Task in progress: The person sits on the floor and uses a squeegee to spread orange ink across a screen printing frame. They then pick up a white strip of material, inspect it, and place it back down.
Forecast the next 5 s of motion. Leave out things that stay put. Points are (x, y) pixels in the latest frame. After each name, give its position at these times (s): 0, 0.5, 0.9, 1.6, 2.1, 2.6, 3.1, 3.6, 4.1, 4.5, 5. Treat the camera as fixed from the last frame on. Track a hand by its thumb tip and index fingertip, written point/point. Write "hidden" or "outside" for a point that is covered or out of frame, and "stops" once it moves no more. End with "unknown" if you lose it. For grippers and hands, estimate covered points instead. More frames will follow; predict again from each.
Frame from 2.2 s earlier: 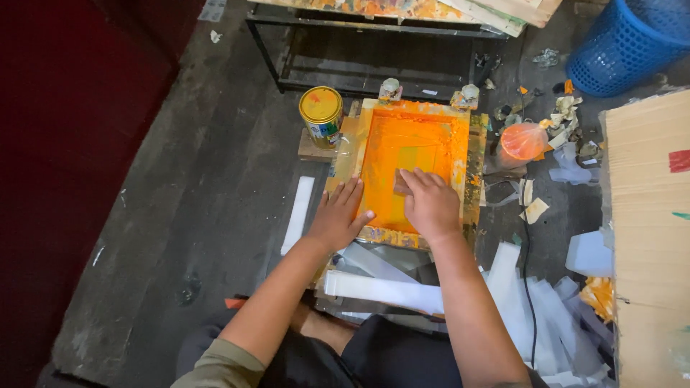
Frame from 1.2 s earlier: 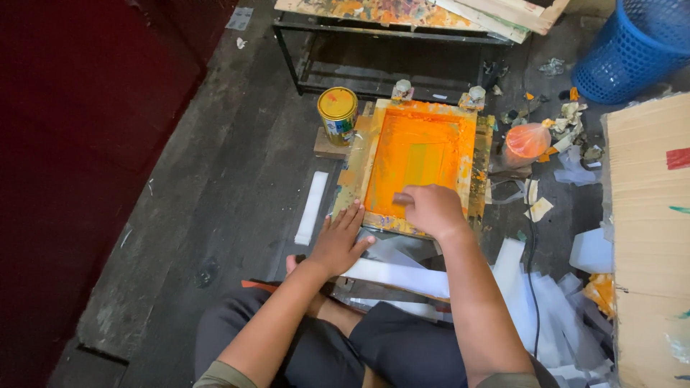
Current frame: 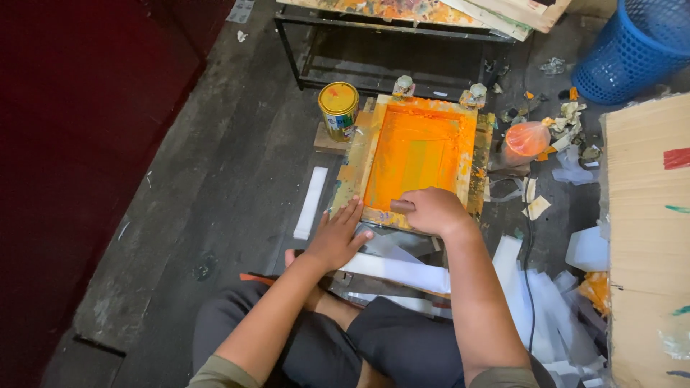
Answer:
wooden squeegee: (409, 207) (418, 168) (412, 182) (417, 172) (415, 183) (411, 187) (412, 176) (406, 209) (421, 170) (419, 175) (408, 209)
left hand: (372, 233)/(362, 203) (384, 195)/(372, 169) (381, 198)/(369, 173) (380, 207)/(367, 181) (384, 190)/(371, 166) (372, 226)/(362, 198) (389, 183)/(375, 157) (371, 216)/(364, 190) (378, 203)/(368, 178) (387, 187)/(374, 162) (369, 230)/(361, 203)
right hand: (415, 215)/(401, 210) (421, 180)/(412, 158) (414, 193)/(404, 175) (421, 183)/(412, 165) (416, 193)/(406, 173) (411, 196)/(413, 196) (412, 188)/(408, 161) (410, 215)/(409, 217) (421, 181)/(417, 162) (419, 187)/(412, 164) (412, 216)/(403, 206)

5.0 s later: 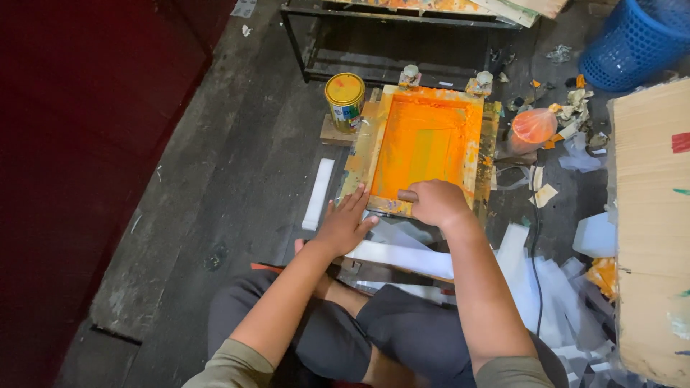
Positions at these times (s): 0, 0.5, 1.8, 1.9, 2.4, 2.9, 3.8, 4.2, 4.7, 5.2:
wooden squeegee: (415, 197) (427, 147) (423, 150) (421, 161) (410, 208) (463, 194) (448, 201) (451, 195) (464, 170) (468, 166)
orange-inked screen printing frame: (426, 153) (430, 144) (428, 144) (429, 144) (423, 158) (419, 156) (422, 149) (423, 146) (429, 131) (430, 131)
translucent white strip: (397, 236) (397, 236) (397, 236) (397, 236) (397, 236) (397, 236) (397, 236) (397, 236) (397, 236) (414, 233)
left hand: (377, 218)/(368, 192) (390, 179)/(381, 157) (390, 179)/(378, 157) (389, 181)/(378, 160) (362, 221)/(359, 204) (365, 215)/(356, 190) (365, 213)/(361, 185) (368, 206)/(359, 180) (367, 221)/(363, 185) (400, 221)/(406, 203)
right hand: (419, 203)/(410, 195) (430, 162)/(423, 140) (426, 163)/(416, 141) (422, 175)/(412, 155) (415, 211)/(404, 201) (476, 209)/(463, 186) (438, 225)/(440, 193) (436, 217)/(443, 187) (445, 193)/(468, 176) (445, 190)/(472, 174)

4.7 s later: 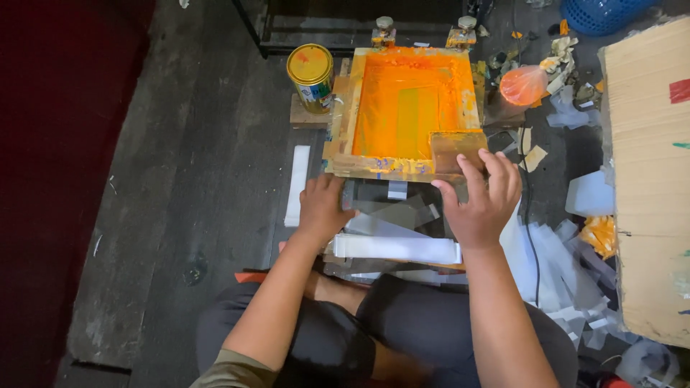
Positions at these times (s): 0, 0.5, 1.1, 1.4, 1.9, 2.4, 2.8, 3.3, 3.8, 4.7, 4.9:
wooden squeegee: (457, 154) (460, 149) (463, 151) (459, 161) (440, 176) (437, 181) stops
orange-inked screen printing frame: (412, 111) (413, 111) (416, 113) (415, 118) (404, 128) stops
translucent white strip: (398, 191) (399, 189) (389, 191) (383, 207) (370, 203) (377, 211) (414, 218) (412, 217) (386, 197) (367, 190) (368, 190)
translucent white strip: (386, 228) (405, 220) (394, 222) stops
left hand: (353, 215)/(343, 176) (388, 211)/(393, 192) (382, 210)/(381, 201) (346, 219)/(354, 209) (325, 206)/(323, 200) (342, 206)/(343, 205) (363, 215)/(368, 219) (373, 225)/(377, 224) (332, 194)/(337, 191) (317, 185)/(324, 192) (318, 185)/(325, 192)
right hand: (436, 181)/(460, 159) (436, 177)/(464, 156) (437, 178)/(464, 157) (436, 184)/(460, 162) (426, 206)/(436, 178) (359, 245)/(372, 187) (387, 221)/(374, 195) (383, 216)/(367, 200) (423, 195)/(406, 181) (430, 186)/(414, 189) (431, 186)/(417, 193)

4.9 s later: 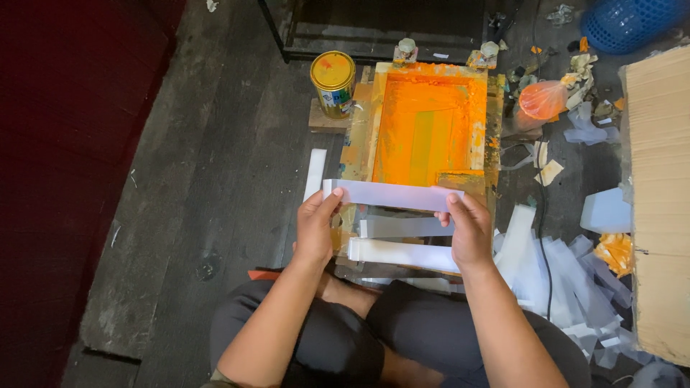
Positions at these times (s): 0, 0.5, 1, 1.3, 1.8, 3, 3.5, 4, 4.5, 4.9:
translucent white strip: (394, 195) (387, 194) (356, 211) (352, 215) (364, 209) (399, 194) (400, 193) (404, 194) stops
left hand: (343, 188)/(348, 195) (337, 188)/(343, 191) (385, 213)/(382, 200) (395, 221)/(394, 208) (371, 215)/(373, 213) (346, 190)/(343, 187) (341, 192)/(343, 185) (339, 192)/(345, 188) (338, 197)/(346, 180) (349, 197)/(347, 181)
right hand: (454, 194)/(439, 201) (450, 197)/(446, 185) (415, 215)/(414, 204) (400, 225)/(397, 215) (421, 217)/(420, 208) (462, 199)/(462, 193) (461, 200)/(460, 194) (465, 201)/(465, 195) (472, 202)/(469, 195) (459, 199)/(466, 195)

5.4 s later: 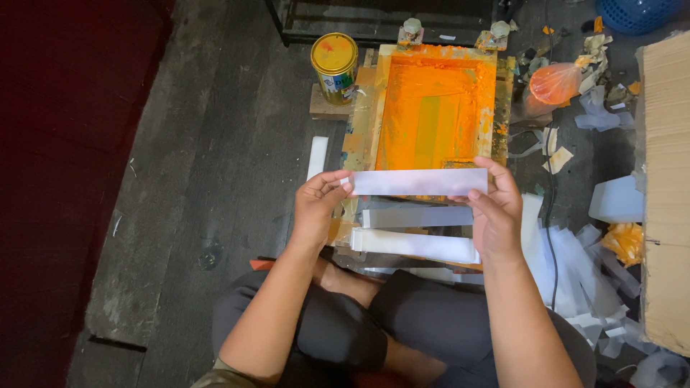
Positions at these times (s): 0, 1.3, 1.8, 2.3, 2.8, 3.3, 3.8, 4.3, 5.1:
translucent white strip: (415, 182) (457, 222) (447, 218) (411, 200) (383, 187) (382, 184) (383, 183) (382, 180) (353, 208)
left hand: (352, 185)/(348, 170) (397, 218)/(385, 211) (384, 205)/(372, 202) (347, 187)/(336, 187) (323, 176)/(312, 177) (323, 176)/(309, 169) (325, 176)/(309, 167) (322, 174)/(313, 159) (398, 211)/(392, 190)
right hand: (471, 190)/(480, 160) (405, 215)/(397, 200) (411, 212)/(405, 198) (424, 202)/(420, 188) (438, 193)/(433, 179) (444, 191)/(436, 175) (448, 189)/(446, 181) (449, 187)/(448, 181) (409, 211)/(407, 203)

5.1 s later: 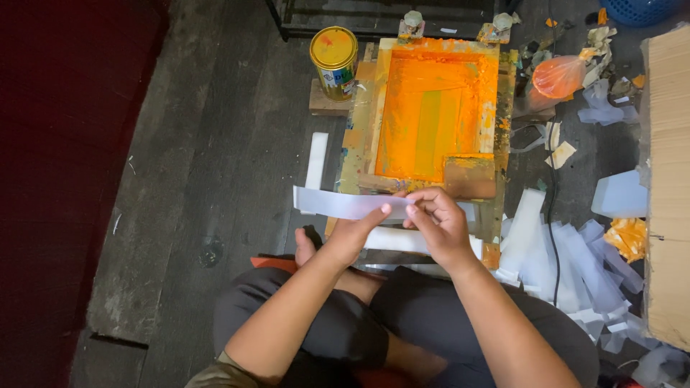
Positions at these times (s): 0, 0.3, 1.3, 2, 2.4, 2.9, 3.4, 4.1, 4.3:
translucent white strip: (354, 205) (349, 211) (409, 179) (408, 175) (409, 180) (415, 186) (416, 231) (438, 288) (435, 298)
left hand: (399, 208)/(393, 187) (399, 211)/(399, 198) (348, 175)/(351, 176) (344, 176)/(343, 171) (333, 181)/(336, 180) (346, 186)/(344, 172) (348, 237)/(355, 219) (363, 285)/(378, 270) (371, 293)/(385, 279)
right hand: (410, 208)/(408, 199) (402, 212)/(400, 204) (482, 180)/(482, 172) (474, 180)/(473, 175) (483, 193)/(481, 187) (493, 198)/(485, 188) (471, 242)/(470, 216) (426, 293)/(419, 253) (405, 302)/(401, 271)

